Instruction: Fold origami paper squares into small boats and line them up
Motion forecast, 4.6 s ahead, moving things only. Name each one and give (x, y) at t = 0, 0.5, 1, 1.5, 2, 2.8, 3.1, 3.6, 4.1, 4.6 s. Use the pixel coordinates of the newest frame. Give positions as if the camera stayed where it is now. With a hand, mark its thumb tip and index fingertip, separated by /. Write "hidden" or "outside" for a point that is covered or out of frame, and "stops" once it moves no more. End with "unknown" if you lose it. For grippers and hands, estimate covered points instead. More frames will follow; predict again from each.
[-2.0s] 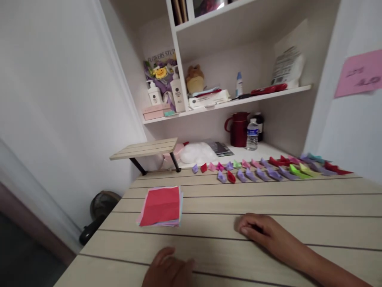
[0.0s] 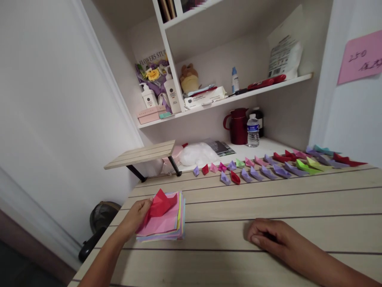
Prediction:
red origami paper square: (161, 205) (205, 199) (298, 259) (275, 238) outside outside outside outside outside outside
left hand: (160, 205)/(157, 210) (197, 214)/(202, 212) (257, 251)/(275, 234) unknown
right hand: (249, 235)/(257, 249) (262, 209)/(253, 207) (281, 190)/(273, 189) (298, 286)/(268, 257) unknown

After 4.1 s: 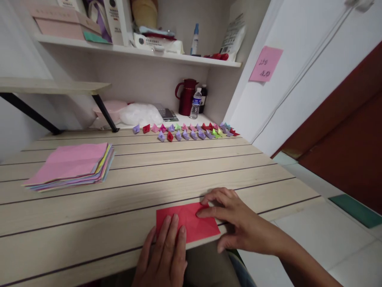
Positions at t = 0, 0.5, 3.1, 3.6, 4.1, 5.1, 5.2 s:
red origami paper square: (188, 223) (184, 224) (186, 235) (203, 234) (188, 220) (187, 226) (189, 226)
right hand: (214, 255)/(198, 217) (207, 225)/(197, 218) (209, 239)/(196, 225) (203, 208)/(208, 209) (168, 216)/(170, 213) (204, 232)/(193, 227) (205, 222)/(189, 209)

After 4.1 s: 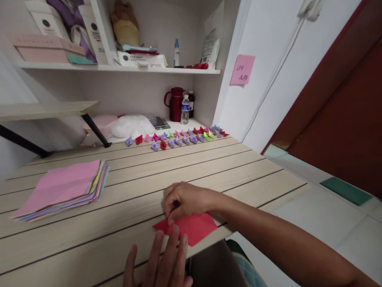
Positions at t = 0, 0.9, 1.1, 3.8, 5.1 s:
red origami paper square: (189, 228) (188, 234) (190, 234) (187, 228) (179, 234)
left hand: (180, 259)/(184, 238) (179, 264)/(186, 246) (180, 261)/(188, 242) (183, 259)/(190, 243) (172, 228)/(180, 221)
right hand: (168, 227)/(170, 223) (204, 238)/(193, 234) (204, 228)/(187, 217) (213, 243)/(205, 206) (204, 210)/(185, 209)

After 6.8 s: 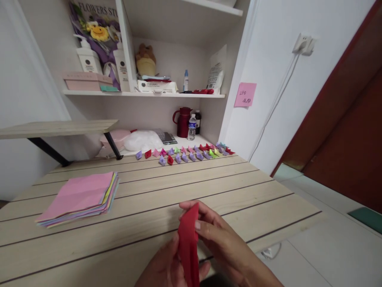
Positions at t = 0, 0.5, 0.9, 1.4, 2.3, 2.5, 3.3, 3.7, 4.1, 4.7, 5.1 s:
red origami paper square: (189, 243) (192, 249) (194, 244) (200, 238) (195, 255) (196, 256) (195, 262) stops
left hand: (178, 237)/(186, 235) (181, 230)/(187, 219) (179, 225)/(192, 218) (177, 233)/(179, 217) (177, 263)/(185, 240) (175, 265)/(185, 242) (188, 284)/(192, 259) (186, 273)/(190, 249) (184, 259)/(186, 242) (180, 247)/(186, 240) (179, 247)/(185, 240)
right hand: (191, 223)/(184, 206) (198, 249)/(186, 208) (194, 234)/(200, 229) (190, 235)/(201, 235) (206, 252)/(185, 229) (210, 259)/(188, 234) outside/(196, 253) (205, 273)/(197, 250) (202, 244)/(203, 247) outside/(197, 250) (199, 246)/(202, 247)

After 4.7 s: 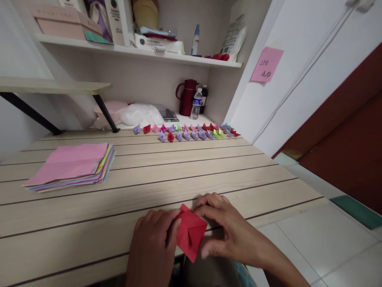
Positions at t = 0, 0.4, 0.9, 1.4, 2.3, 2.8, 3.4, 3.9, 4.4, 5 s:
red origami paper square: (190, 232) (188, 233) (185, 231) (192, 227) (187, 244) (202, 248) (189, 238) (185, 232) (186, 228) (182, 228)
left hand: (176, 219)/(182, 213) (174, 219)/(181, 213) (158, 226)/(161, 210) (186, 251)/(191, 228) unknown
right hand: (197, 260)/(194, 223) (195, 219)/(198, 220) (194, 215)/(198, 219) (211, 210)/(197, 191) (206, 246)/(193, 234) (203, 235)/(208, 232) (176, 224)/(170, 224) (198, 274)/(183, 225) (198, 232)/(194, 230) (190, 225)/(194, 225)

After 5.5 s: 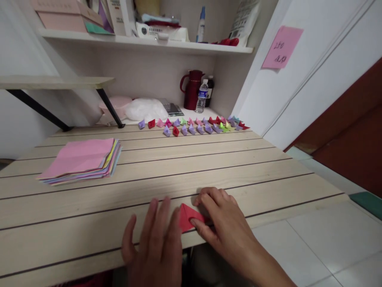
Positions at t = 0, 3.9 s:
red origami paper square: (188, 218) (201, 266)
right hand: (196, 218)/(196, 209) (200, 236)/(206, 247)

